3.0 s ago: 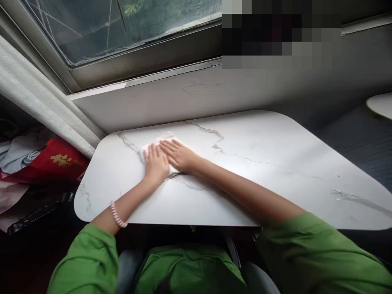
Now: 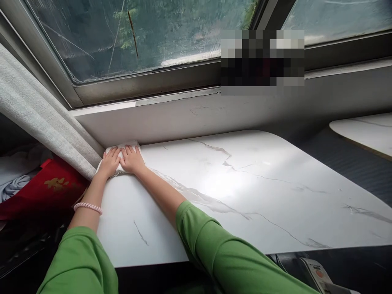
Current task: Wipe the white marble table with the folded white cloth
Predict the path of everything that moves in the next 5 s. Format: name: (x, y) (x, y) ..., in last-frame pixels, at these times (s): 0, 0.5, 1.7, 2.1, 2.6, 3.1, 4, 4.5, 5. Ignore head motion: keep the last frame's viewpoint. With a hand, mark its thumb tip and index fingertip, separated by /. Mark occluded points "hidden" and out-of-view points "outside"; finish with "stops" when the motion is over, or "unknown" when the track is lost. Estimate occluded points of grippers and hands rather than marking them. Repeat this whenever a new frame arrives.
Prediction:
folded white cloth: (121, 159) (123, 190) (147, 156) (149, 158) (175, 216) (197, 208) (196, 150) (229, 208) (239, 209)
left hand: (119, 158)/(121, 150) (121, 189)/(121, 175) (144, 151)/(146, 145) (146, 155)/(146, 148) (175, 213)/(172, 191) (193, 201)/(194, 184) (194, 145)/(193, 139) (229, 204)/(222, 184) (239, 204)/(232, 183)
right hand: (121, 159)/(123, 149) (123, 191)/(122, 174) (147, 152)/(147, 145) (149, 156)/(148, 147) (177, 214)/(170, 192) (199, 201)/(191, 185) (198, 144)/(192, 141) (231, 204)/(218, 183) (241, 201)/(228, 180)

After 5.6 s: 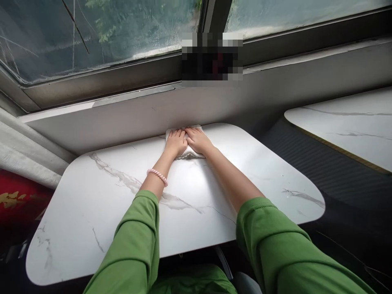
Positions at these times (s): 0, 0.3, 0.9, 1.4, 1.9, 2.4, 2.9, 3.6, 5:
folded white cloth: (186, 142) (190, 149) (229, 223) (222, 162) (207, 135) (235, 159) (287, 204) (245, 146) (247, 149)
left hand: (184, 138)/(185, 132) (190, 147)/(189, 138) (235, 223)/(225, 195) (223, 159)/(219, 146) (208, 132)/(206, 125) (239, 155)/(230, 143) (305, 203)/(283, 178) (248, 143)/(241, 132) (249, 147)/(244, 136)
right hand: (188, 138)/(183, 131) (194, 146)/(189, 138) (233, 220)/(222, 192) (225, 158)/(217, 146) (211, 132)/(205, 124) (240, 155)/(229, 142) (303, 202)/(287, 177) (250, 142)/(240, 132) (250, 146)/(242, 135)

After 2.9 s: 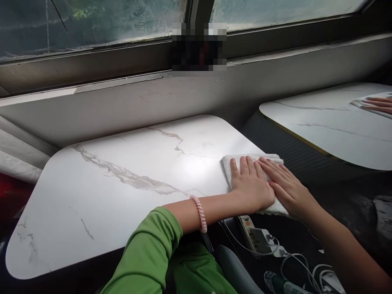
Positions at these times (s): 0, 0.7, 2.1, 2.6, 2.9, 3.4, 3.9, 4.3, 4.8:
folded white cloth: (257, 183) (226, 136) (227, 139) (242, 180) (238, 180) (198, 137) (191, 130) (195, 160) (198, 195)
left hand: (270, 180)/(255, 162) (227, 132)/(223, 123) (229, 136)/(224, 126) (248, 178)/(241, 160) (242, 180)/(236, 161) (199, 135)/(197, 126) (191, 127)/(188, 119) (197, 156)/(194, 144) (204, 195)/(198, 175)
right hand: (269, 180)/(258, 160) (230, 132)/(221, 123) (229, 136)/(223, 126) (246, 180)/(246, 157) (241, 179)/(239, 156) (202, 134)/(197, 126) (194, 126)/(188, 119) (199, 155)/(194, 142) (203, 192)/(200, 170)

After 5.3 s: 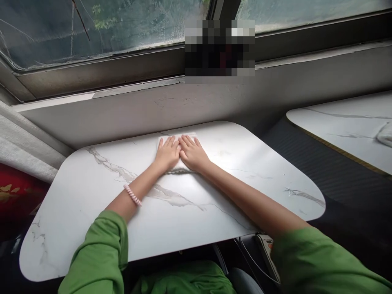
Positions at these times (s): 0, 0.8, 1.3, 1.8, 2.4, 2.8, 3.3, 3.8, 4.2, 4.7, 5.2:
folded white cloth: (178, 153) (175, 168) (171, 218) (145, 149) (146, 162) (148, 230) (131, 189) (120, 153) (121, 167) (103, 244) (97, 191)
left hand: (179, 148)/(179, 141) (174, 162)/(174, 151) (170, 214)/(171, 191) (142, 147)/(144, 139) (144, 159)/(145, 149) (147, 225)/(147, 200) (128, 184)/(130, 168) (116, 149)/(120, 142) (117, 164)/(120, 153) (99, 239)/(102, 211) (94, 185)/(99, 172)
right hand: (182, 150)/(179, 139) (177, 164)/(174, 150) (172, 211)/(165, 190) (147, 146)/(144, 139) (148, 158)/(145, 147) (150, 225)/(142, 200) (131, 183)/(129, 167) (119, 149)/(119, 141) (120, 163)/(121, 151) (100, 246)/(98, 214) (94, 188)/(96, 170)

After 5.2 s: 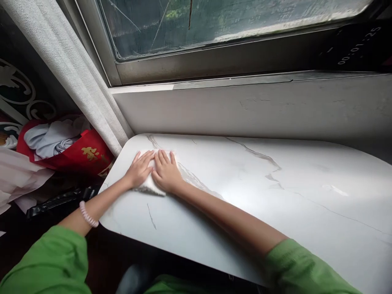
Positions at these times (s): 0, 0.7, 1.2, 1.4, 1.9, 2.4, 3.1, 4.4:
folded white cloth: (153, 173) (155, 145) (130, 202) (122, 216) (126, 180) (142, 144) (128, 183) (158, 145)
left hand: (151, 167)/(157, 156) (154, 141)/(159, 134) (127, 193)/(135, 177) (117, 208)/(126, 189) (125, 173)/(131, 161) (141, 140)/(145, 133) (127, 177)/(132, 165) (156, 139)/(160, 133)
right hand: (153, 169)/(155, 154) (156, 142)/(158, 133) (126, 200)/(131, 178) (115, 220)/(122, 191) (122, 178)/(129, 161) (140, 142)/(145, 133) (126, 183)/(131, 164) (159, 139)/(161, 130)

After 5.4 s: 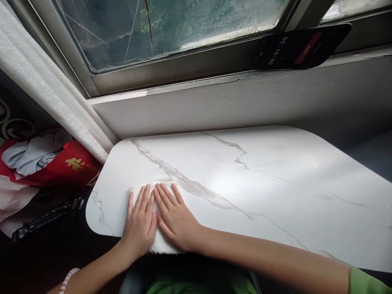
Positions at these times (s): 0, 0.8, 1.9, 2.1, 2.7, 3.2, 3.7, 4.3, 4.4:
folded white cloth: (156, 217) (179, 144) (211, 211) (211, 171) (209, 143) (245, 211) (248, 181) (235, 139) (236, 140)
left hand: (154, 213)/(156, 190) (176, 139)/(179, 132) (215, 207)/(211, 184) (212, 167)/(209, 152) (211, 140)/(209, 132) (253, 210)/(244, 184) (259, 185)/(252, 165) (238, 137)/(235, 128) (240, 138)/(236, 129)
right hand: (156, 216)/(151, 191) (180, 140)/(178, 131) (216, 205)/(208, 180) (211, 162)/(205, 151) (212, 138)/(209, 131) (251, 207)/(244, 182) (254, 178)/(246, 159) (242, 134)/(235, 127) (243, 136)/(237, 128)

